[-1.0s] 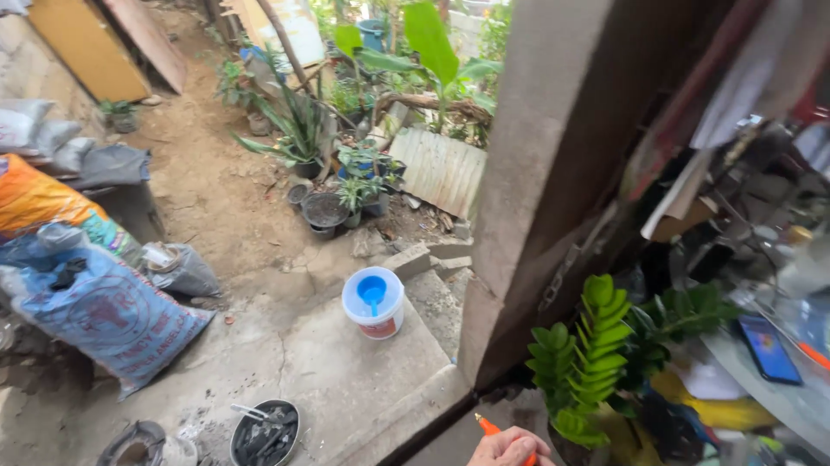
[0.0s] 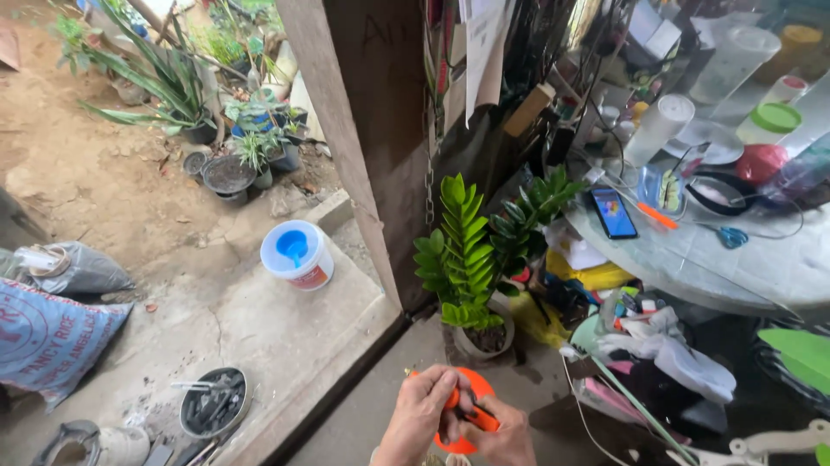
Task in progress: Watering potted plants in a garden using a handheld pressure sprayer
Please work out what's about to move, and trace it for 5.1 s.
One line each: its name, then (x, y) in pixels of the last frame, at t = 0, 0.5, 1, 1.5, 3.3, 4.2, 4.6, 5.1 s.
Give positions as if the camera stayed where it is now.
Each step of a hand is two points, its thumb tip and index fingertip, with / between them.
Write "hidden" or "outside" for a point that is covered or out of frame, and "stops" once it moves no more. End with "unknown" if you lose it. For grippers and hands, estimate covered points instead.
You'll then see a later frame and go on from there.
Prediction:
orange handheld pressure sprayer: (462, 409) (466, 407) (472, 417) (490, 408) outside outside outside (522, 460)
left hand: (454, 370)/(469, 388) (460, 368)/(477, 386) (475, 356)/(493, 378) (484, 370)/(495, 366) (410, 432)/(412, 422) outside (461, 437)/(455, 430) (479, 400)/(481, 414)
right hand: (463, 425)/(471, 418) (467, 415)/(475, 413) (470, 421)/(475, 384) (504, 405)/(505, 421) outside (567, 464)/outside (568, 465)/outside (537, 435)/(529, 448)

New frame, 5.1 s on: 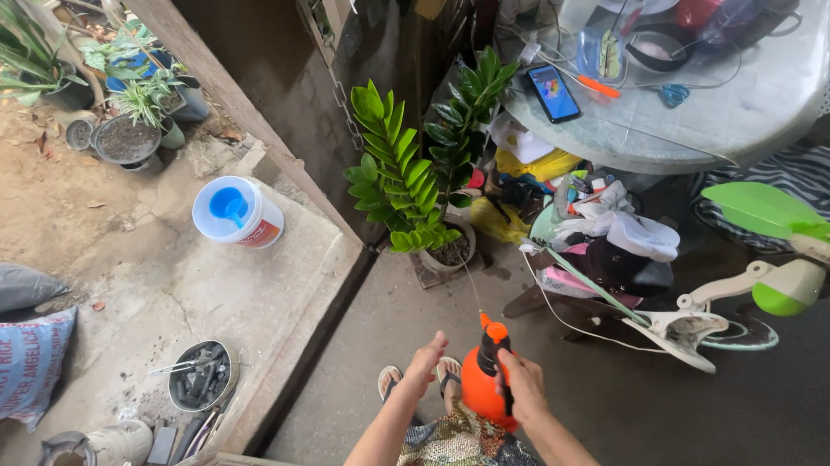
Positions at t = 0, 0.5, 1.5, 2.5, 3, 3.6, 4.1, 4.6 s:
orange handheld pressure sprayer: (489, 381) (405, 379) (393, 385) (398, 391) (403, 384) (413, 389) (397, 391) (402, 381)
left hand: (442, 333)/(449, 344) (368, 372)/(392, 367) (352, 384)/(380, 377) (357, 390)/(376, 376) (362, 384)/(386, 378) (368, 389)/(393, 382) (357, 393)/(382, 384) (362, 379)/(377, 371)
right hand: (500, 354)/(494, 367) (443, 335)/(430, 348) (433, 334)/(418, 351) (437, 338)/(425, 352) (444, 333)/(431, 346) (460, 341)/(448, 351) (436, 337)/(423, 353) (449, 329)/(438, 340)

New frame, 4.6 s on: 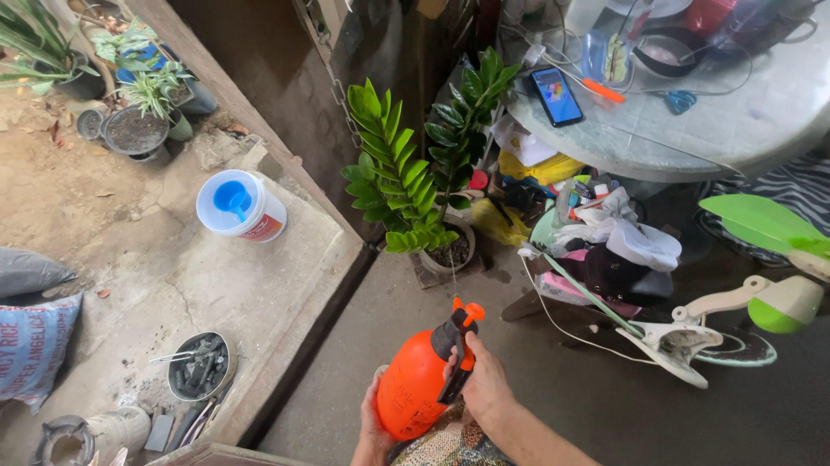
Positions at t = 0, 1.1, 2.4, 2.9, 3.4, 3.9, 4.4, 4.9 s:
orange handheld pressure sprayer: (418, 382) (294, 418) (208, 293) (119, 249) (50, 247) (4, 185) outside outside
left hand: (376, 378)/(391, 371) (265, 427)/(297, 405) (209, 311)/(216, 297) unknown
right hand: (469, 333)/(457, 343) (296, 402)/(317, 429) (181, 251)/(198, 276) (131, 240)/(140, 235) (39, 233)/(47, 235) (2, 195)/(7, 193) outside outside

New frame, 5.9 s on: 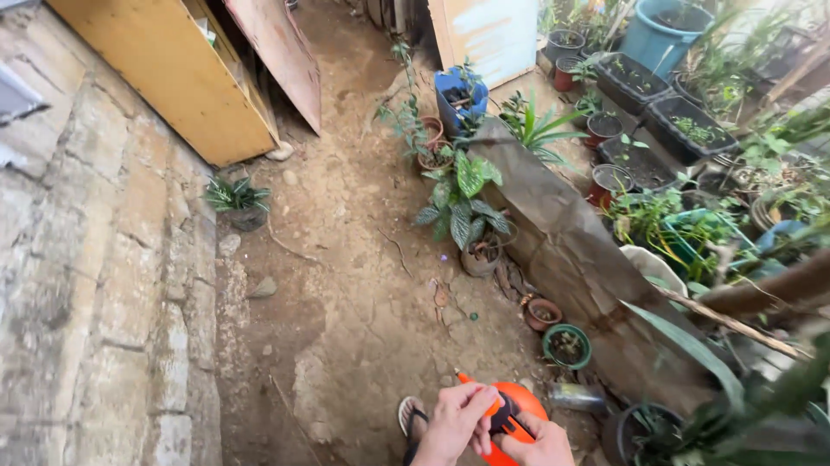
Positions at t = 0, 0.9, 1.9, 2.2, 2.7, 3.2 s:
orange handheld pressure sprayer: (506, 417) (400, 240) (378, 125) (385, 91) (440, 51) (482, 50)
left hand: (492, 386)/(494, 407) (394, 201)/(397, 213) (377, 101)/(379, 112) (387, 58)/(389, 67) (443, 24)/(442, 35) (489, 28)/(489, 39)
right hand: (500, 434)/(500, 428) (406, 257)/(405, 258) (377, 141)/(378, 141) (385, 112)/(388, 114) (432, 72)/(434, 75) (473, 59)/(476, 61)

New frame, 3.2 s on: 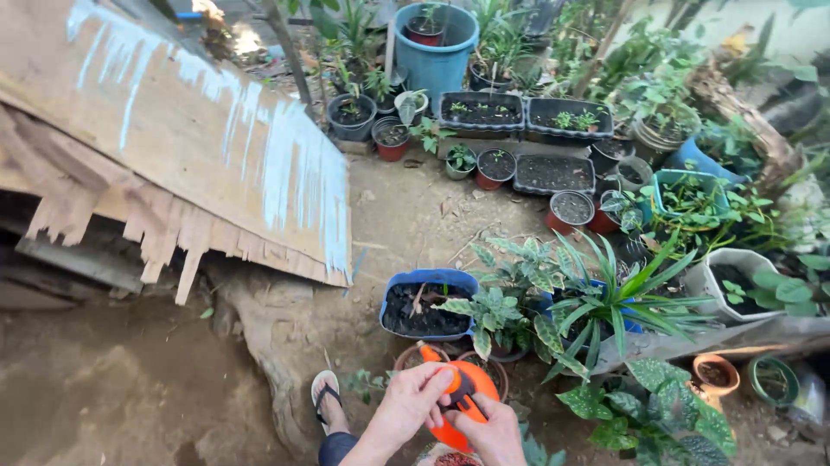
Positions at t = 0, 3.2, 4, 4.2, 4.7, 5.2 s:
orange handheld pressure sprayer: (463, 403) (475, 124) (482, 132) (482, 129) (482, 128) (491, 134)
left hand: (448, 374)/(455, 379) (450, 134)/(489, 126) (457, 139)/(489, 140) (456, 138)/(487, 135) (459, 133)/(496, 129) (461, 143)/(481, 146)
right hand: (451, 416)/(452, 411) (497, 100)/(487, 116) (509, 104)/(496, 120) (507, 103)/(495, 119) (505, 105)/(494, 120) (521, 108)/(507, 122)

